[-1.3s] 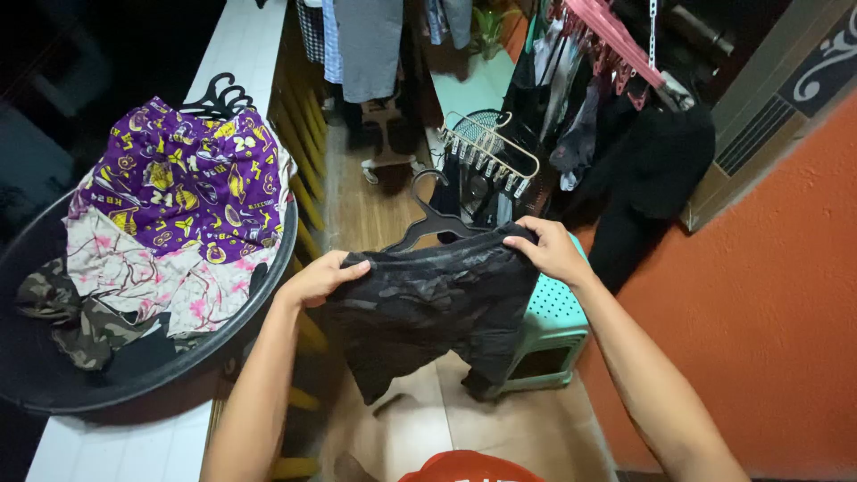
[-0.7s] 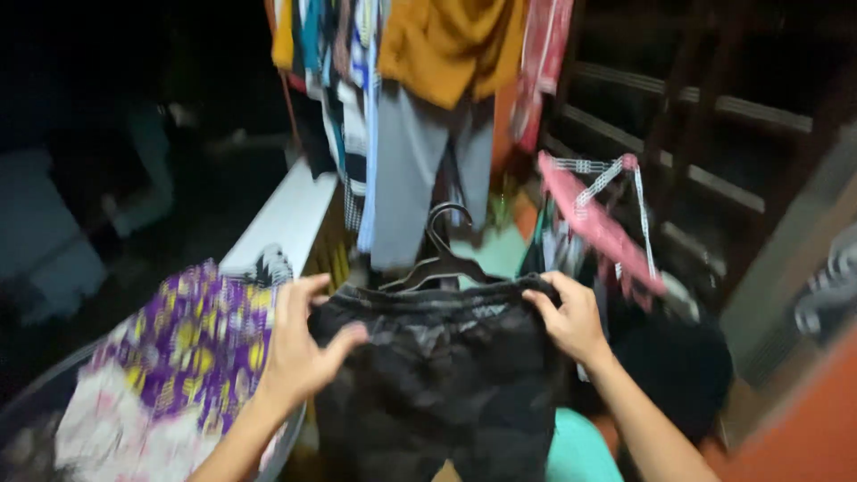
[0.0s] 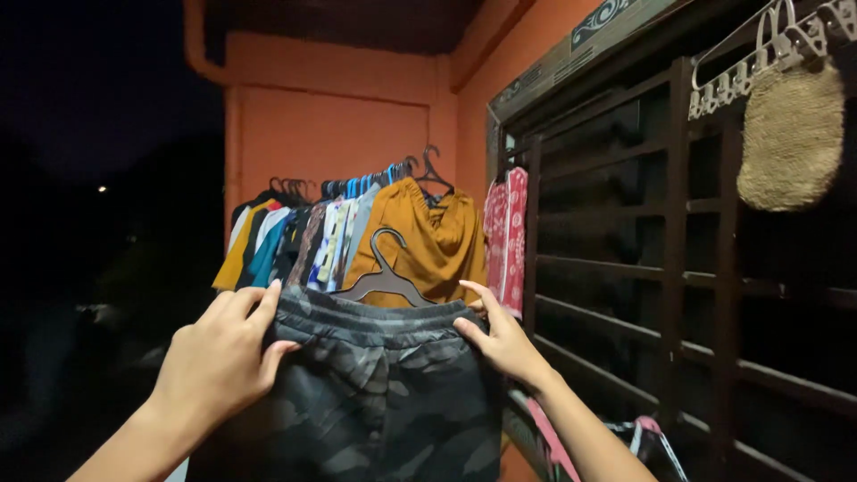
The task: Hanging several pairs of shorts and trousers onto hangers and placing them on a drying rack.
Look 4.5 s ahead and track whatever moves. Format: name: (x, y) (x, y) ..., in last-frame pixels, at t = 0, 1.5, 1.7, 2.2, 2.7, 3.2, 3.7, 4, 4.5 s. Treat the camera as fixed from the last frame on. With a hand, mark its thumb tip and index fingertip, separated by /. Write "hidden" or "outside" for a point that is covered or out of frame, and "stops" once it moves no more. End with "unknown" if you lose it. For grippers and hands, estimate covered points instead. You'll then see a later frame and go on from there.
dark camouflage trousers on black hanger: (379, 388) (428, 229) (426, 237) hidden hidden hidden hidden hidden hidden
left hand: (290, 346)/(274, 280) (408, 206)/(398, 166) (406, 217)/(397, 169) (369, 408)/(379, 336) outside unknown
right hand: (457, 327)/(466, 282) (472, 211)/(481, 188) (469, 218)/(477, 192) (435, 315)/(431, 279) outside outside outside outside outside

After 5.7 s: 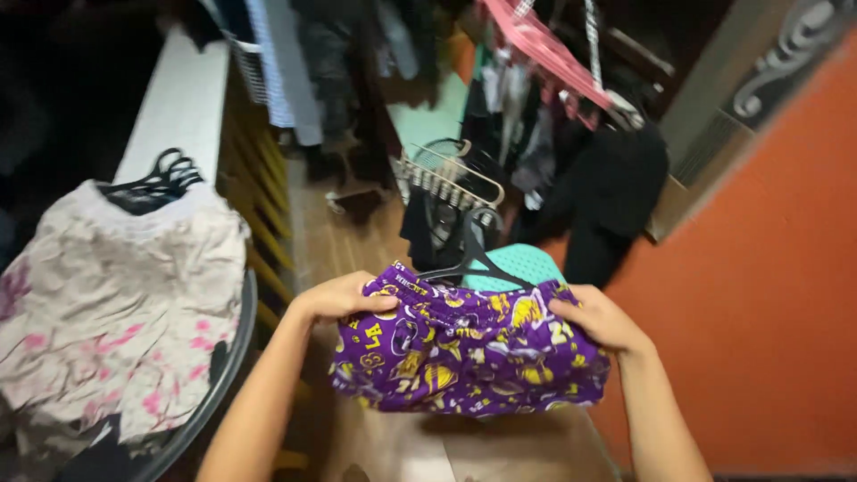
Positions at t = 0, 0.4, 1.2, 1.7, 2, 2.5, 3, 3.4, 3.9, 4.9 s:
purple Lakers shorts on black hanger: (469, 345) (518, 329) (510, 343) (510, 348) (505, 344) (498, 340) stops
left hand: (395, 306)/(399, 314) (410, 349)/(423, 334) (409, 359)/(434, 326) (406, 350)/(428, 332) (405, 360)/(423, 331) (392, 360)/(414, 329) (389, 358)/(414, 328) (388, 359)/(412, 329) stops
right hand: (551, 307)/(536, 307) (606, 316)/(589, 316) (628, 351)/(608, 351) (632, 353)/(613, 353) (627, 348)/(605, 351) (614, 340)/(592, 344) stops

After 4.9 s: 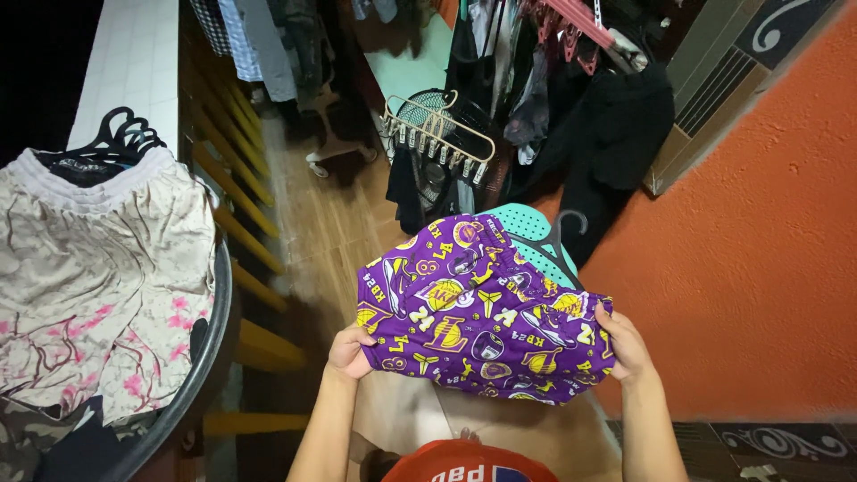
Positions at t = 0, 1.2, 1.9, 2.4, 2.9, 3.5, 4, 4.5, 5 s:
purple Lakers shorts on black hanger: (482, 311) (484, 314) (474, 309) (445, 292) (417, 286) (449, 302) (454, 302) (436, 295) (438, 305)
left hand: (370, 339)/(395, 305) (375, 338)/(401, 309) (403, 308)/(411, 284) (361, 290)/(373, 279) (339, 309)/(355, 295) (352, 287)/(370, 284) (359, 292)/(376, 292) (337, 294)/(359, 285) (329, 298)/(350, 292)
right hand: (599, 306)/(575, 310) (595, 304)/(573, 309) (552, 275)/(541, 281) (549, 309)/(541, 295) (525, 266)/(519, 265) (566, 272)/(515, 259) (571, 295)/(540, 287) (547, 315)/(525, 283) (561, 292)/(524, 287)

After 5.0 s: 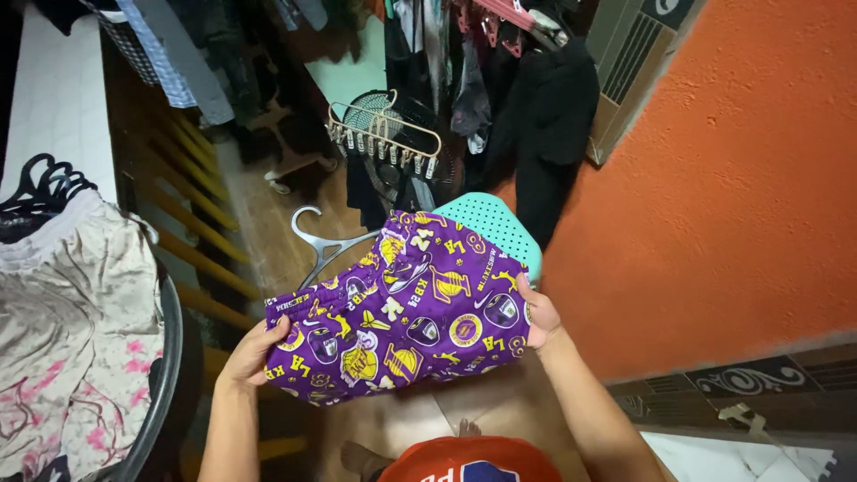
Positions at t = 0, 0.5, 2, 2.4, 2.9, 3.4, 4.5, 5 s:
purple Lakers shorts on black hanger: (402, 308) (413, 307) (269, 149) outside outside outside outside outside
left hand: (289, 319)/(312, 310) (297, 313)/(321, 306) (278, 198)/(296, 195) (219, 70)/(241, 59) outside outside outside outside
right hand: (520, 275)/(485, 276) (533, 277)/(498, 277) (348, 166)/(290, 100) (282, 14)/outside outside outside outside outside

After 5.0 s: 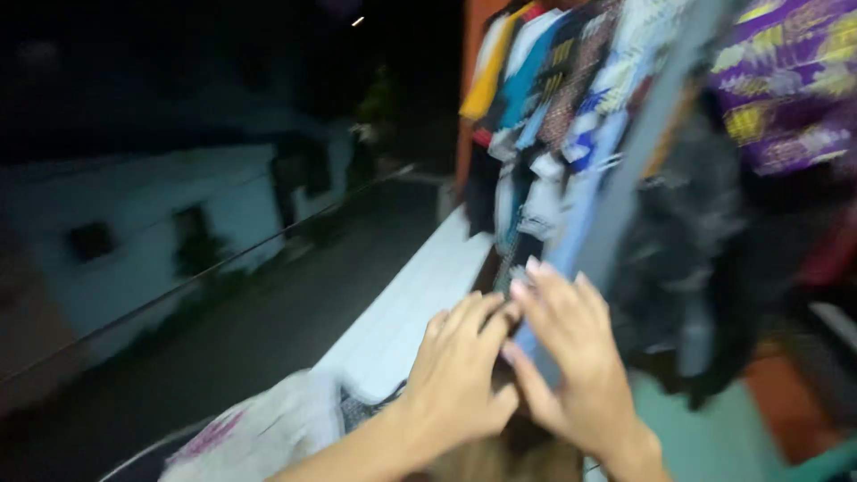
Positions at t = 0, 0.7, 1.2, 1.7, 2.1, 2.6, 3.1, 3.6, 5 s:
white pink-blossom shorts on black hanger: (268, 435) outside outside outside outside hidden hidden hidden hidden
left hand: (515, 371)/(510, 295) (299, 408)/(298, 381) (310, 405)/(299, 348) outside/(221, 476) outside outside outside outside outside
right hand: (515, 341)/(525, 279) (401, 477)/(440, 467) outside/(404, 457) outside outside unknown

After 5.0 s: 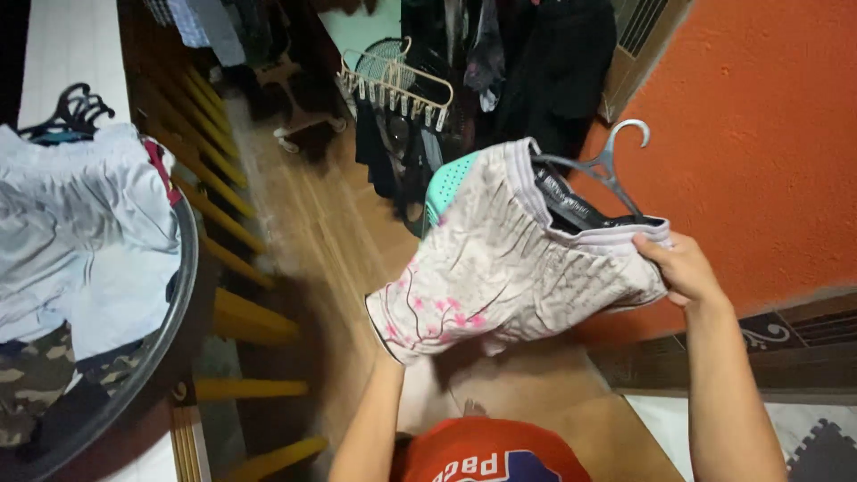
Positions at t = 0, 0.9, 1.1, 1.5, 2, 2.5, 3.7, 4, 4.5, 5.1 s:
white pink-blossom shorts on black hanger: (516, 261) (485, 253) (480, 252) (469, 272) (471, 264) (470, 276) (479, 298) (456, 323) (415, 243) (421, 271)
left hand: (364, 269)/(403, 257) (349, 313)/(369, 283) (344, 315)/(365, 285) (335, 323)/(353, 293) (342, 327)/(356, 294) (337, 337)/(351, 299) (403, 305)/(408, 275) (404, 293)/(413, 284) (302, 254)/(308, 246) (306, 259)/(316, 249)
right hand: (639, 238)/(627, 235) (633, 248)/(620, 247) (621, 248)/(609, 247) (605, 260)/(597, 258) (602, 267)/(597, 263) (610, 271)/(601, 268) (543, 292)/(534, 289) (534, 277)/(523, 266) (546, 297)/(550, 293) (557, 271)/(531, 253)

